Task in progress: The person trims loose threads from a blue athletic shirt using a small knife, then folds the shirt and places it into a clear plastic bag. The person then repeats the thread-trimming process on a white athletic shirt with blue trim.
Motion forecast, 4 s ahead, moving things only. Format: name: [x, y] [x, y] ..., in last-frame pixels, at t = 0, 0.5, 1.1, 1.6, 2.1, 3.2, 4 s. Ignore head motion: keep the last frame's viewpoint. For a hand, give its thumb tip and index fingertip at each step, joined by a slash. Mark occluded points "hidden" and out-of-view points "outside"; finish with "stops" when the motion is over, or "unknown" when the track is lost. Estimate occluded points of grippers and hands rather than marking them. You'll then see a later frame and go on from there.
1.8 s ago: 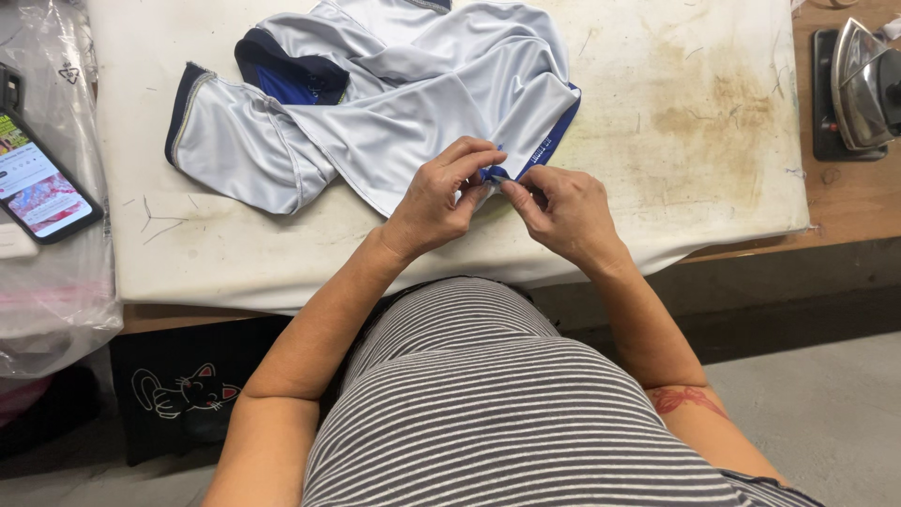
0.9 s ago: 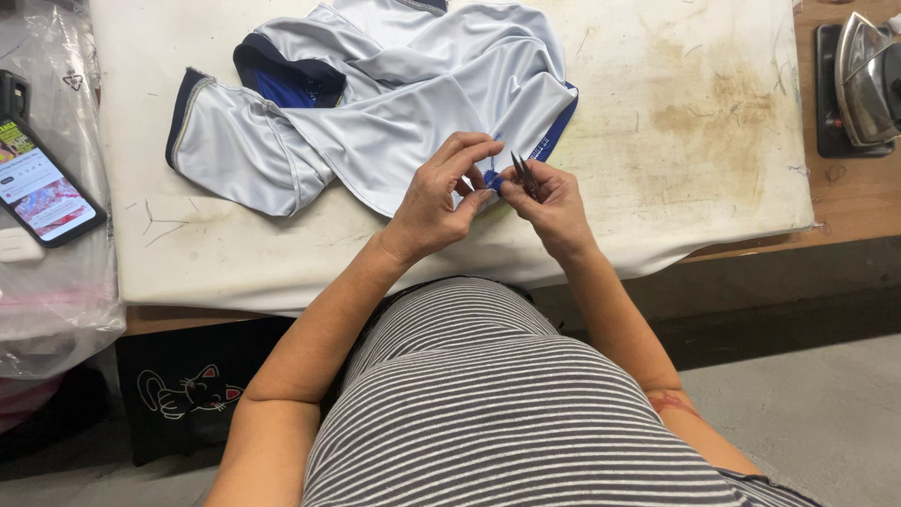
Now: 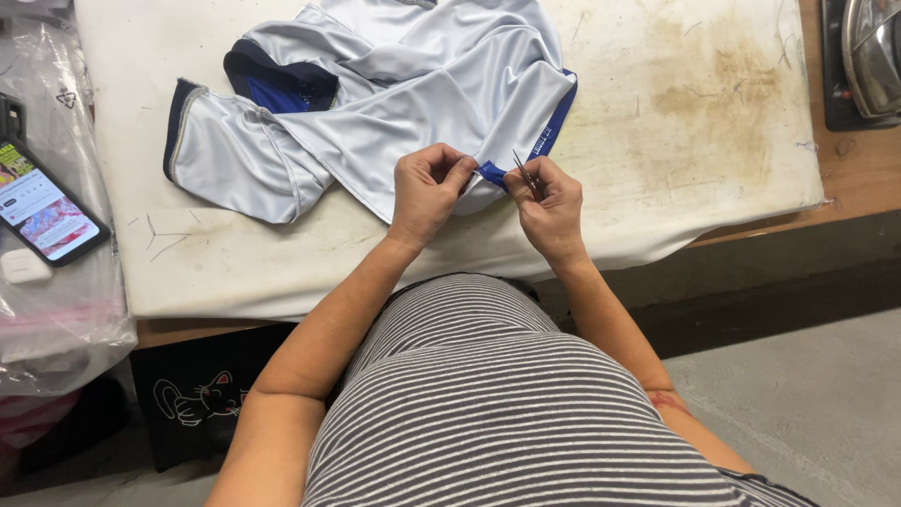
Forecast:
white athletic shirt with blue trim: [394, 110] [389, 112] [388, 114] [390, 112] [392, 122] [379, 127] [384, 118]
small metal thread snips: [527, 175] [512, 190] [502, 179] [518, 172] [460, 215] [420, 213] [548, 97]
left hand: [474, 160]/[475, 166] [482, 162]/[477, 165] [486, 167]/[484, 173] [468, 184]/[469, 186] [404, 196]/[404, 195] [366, 212]/[362, 209] [327, 232]/[317, 208]
right hand: [507, 172]/[511, 184] [501, 194]/[522, 182] [499, 183]/[516, 188] [503, 191]/[501, 184] [452, 222]/[464, 202] [414, 221]/[426, 204] [519, 97]/[544, 68]

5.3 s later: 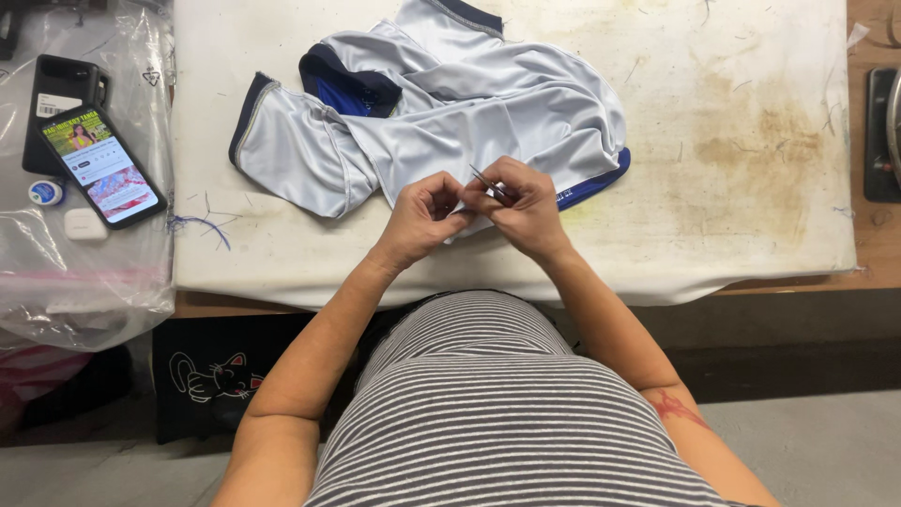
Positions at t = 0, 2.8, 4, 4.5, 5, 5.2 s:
white athletic shirt with blue trim: [436, 120] [414, 120] [421, 168] stops
small metal thread snips: [493, 187] [552, 142] [531, 182] [465, 144] [475, 179] [472, 185]
left hand: [472, 215]/[465, 208] [536, 499]/[585, 492] [424, 159]/[411, 147] [437, 189]/[439, 182] [446, 197]/[462, 167] [448, 202]/[469, 172]
right hand: [478, 197]/[479, 185] [541, 134]/[553, 133] [513, 178]/[517, 170] [441, 157]/[446, 164] [481, 180]/[486, 195] [480, 183]/[486, 198]

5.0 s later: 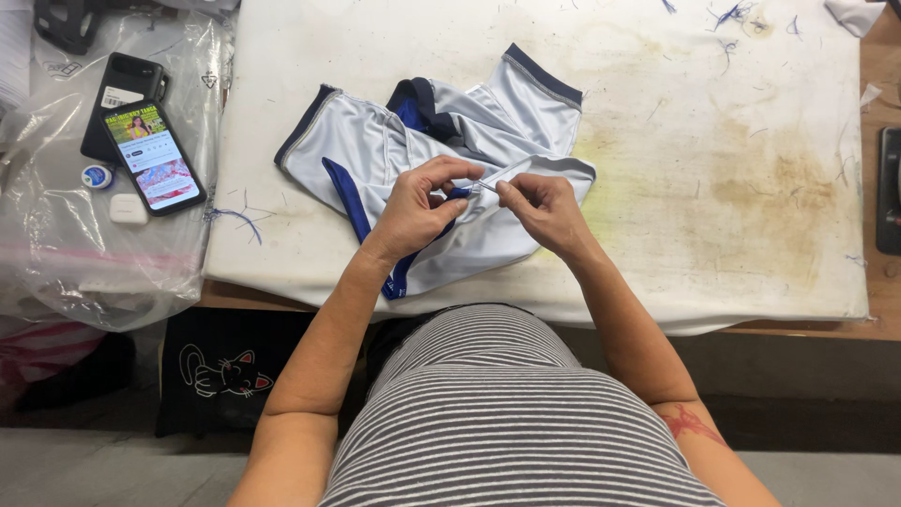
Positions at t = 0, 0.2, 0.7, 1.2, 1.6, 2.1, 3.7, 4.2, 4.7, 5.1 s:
white athletic shirt with blue trim: [439, 169] [442, 168] [440, 169] [416, 166] [418, 116] [418, 167] [406, 165] [413, 166] stops
small metal thread snips: [493, 189] [490, 194] [489, 203] [598, 105] [613, 142] [611, 165] [582, 152] [579, 161] [572, 170] [574, 174]
left hand: [465, 202]/[484, 174] [467, 206]/[490, 179] [466, 214]/[491, 181] [284, 171]/[267, 96] [381, 158]/[416, 118] [413, 226]/[419, 176] [502, 89]/[500, 97] [543, 164]/[539, 153] [535, 164]/[541, 159] [530, 166]/[543, 157]
right hand: [499, 190]/[502, 205] [498, 193]/[502, 208] [500, 200]/[508, 216] [572, 95]/[581, 77] [586, 142]/[595, 137] [584, 157]/[583, 163] [565, 146]/[573, 150] [580, 158]/[580, 164] [567, 173]/[570, 183] [572, 175]/[574, 186]

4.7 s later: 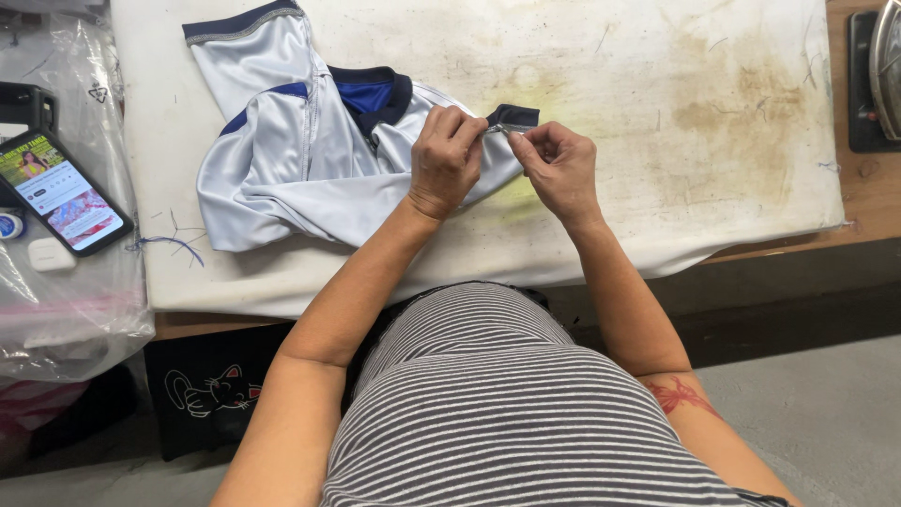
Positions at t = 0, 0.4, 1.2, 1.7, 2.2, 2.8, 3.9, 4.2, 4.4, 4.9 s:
white athletic shirt with blue trim: [349, 155] [350, 155] [351, 157] [353, 157] [354, 158] [353, 159] [394, 198] [383, 136] [404, 165] [411, 211]
small metal thread snips: [518, 131] [521, 135] [529, 127] [510, 130] [524, 134] [517, 137] [508, 108] outside outside [436, 148]
left hand: [478, 132]/[482, 126] [474, 135]/[484, 123] [485, 138]/[481, 128] [494, 143]/[492, 137] [498, 147]/[494, 138] [500, 144]/[498, 136] [328, 121]/[339, 91] outside [311, 18]/outside [361, 161]/[356, 137]
right hand: [513, 136]/[519, 146] [519, 137]/[524, 149] [525, 130]/[527, 135] [512, 130]/[512, 140] [529, 131]/[523, 142] [522, 136]/[517, 147] [490, 115]/[503, 93] outside [602, 16]/[607, 29] [408, 144]/[413, 147]

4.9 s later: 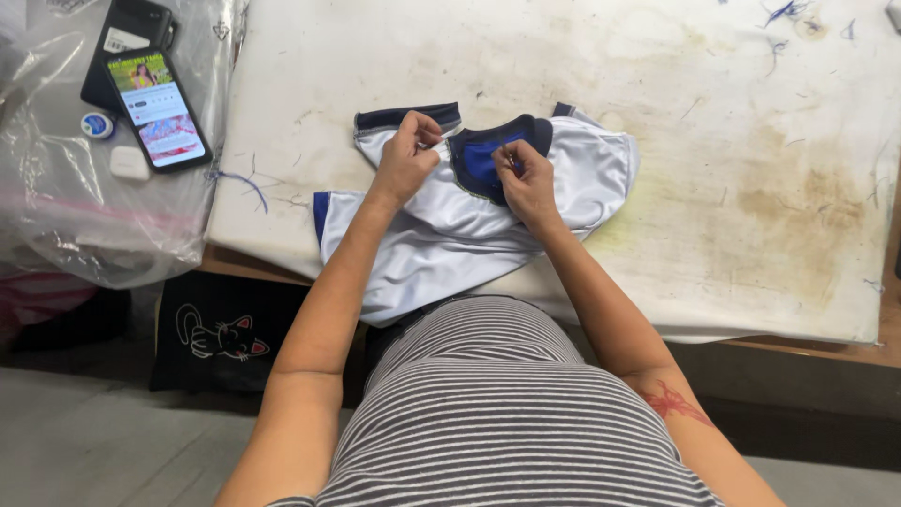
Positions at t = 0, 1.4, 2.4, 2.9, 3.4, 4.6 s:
white athletic shirt with blue trim: [465, 211] [459, 214] [459, 214] [459, 212] [464, 209] [615, 52]
small metal thread snips: [510, 159] [489, 173] [479, 179] [472, 165] [572, 166] [823, 123]
left hand: [433, 153]/[435, 130] [444, 167]/[454, 152] [457, 159]/[452, 159] [455, 158]/[449, 162] [412, 138]/[413, 129] [403, 88]/[425, 76]
right hand: [485, 148]/[488, 152] [479, 178]/[491, 176] [472, 182]/[486, 175] [467, 173]/[478, 168] [539, 172]/[566, 158] [754, 143]/[764, 127]

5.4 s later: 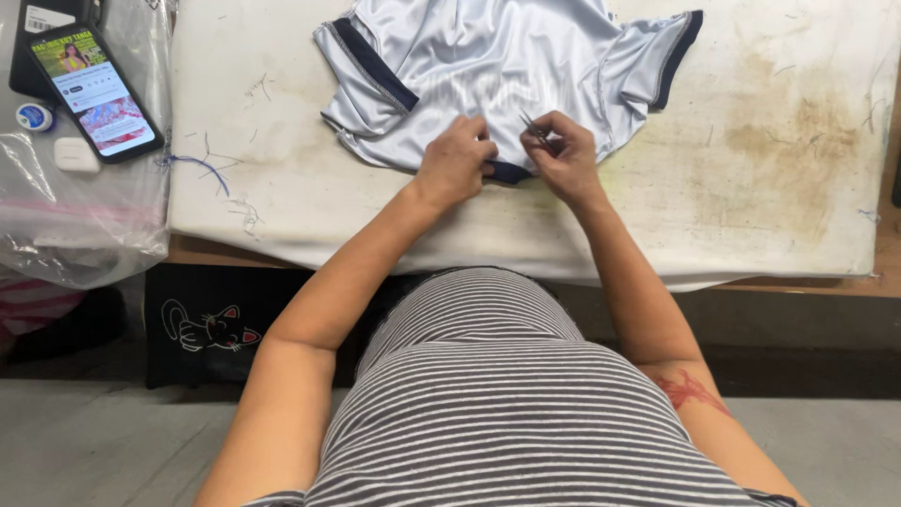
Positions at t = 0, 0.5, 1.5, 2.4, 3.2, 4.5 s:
small metal thread snips: [536, 131] [525, 143] [536, 148] [487, 166] [520, 147] [478, 171]
left hand: [482, 166]/[486, 157] [475, 150]/[471, 152] [476, 166]/[481, 165] [471, 147]/[466, 148] [428, 109]/[426, 109] [453, 173]/[451, 167]
right hand: [523, 135]/[528, 133] [517, 150]/[513, 147] [529, 156]/[539, 161] [483, 176]/[498, 176] [516, 150]/[531, 150] [474, 179]/[491, 184]

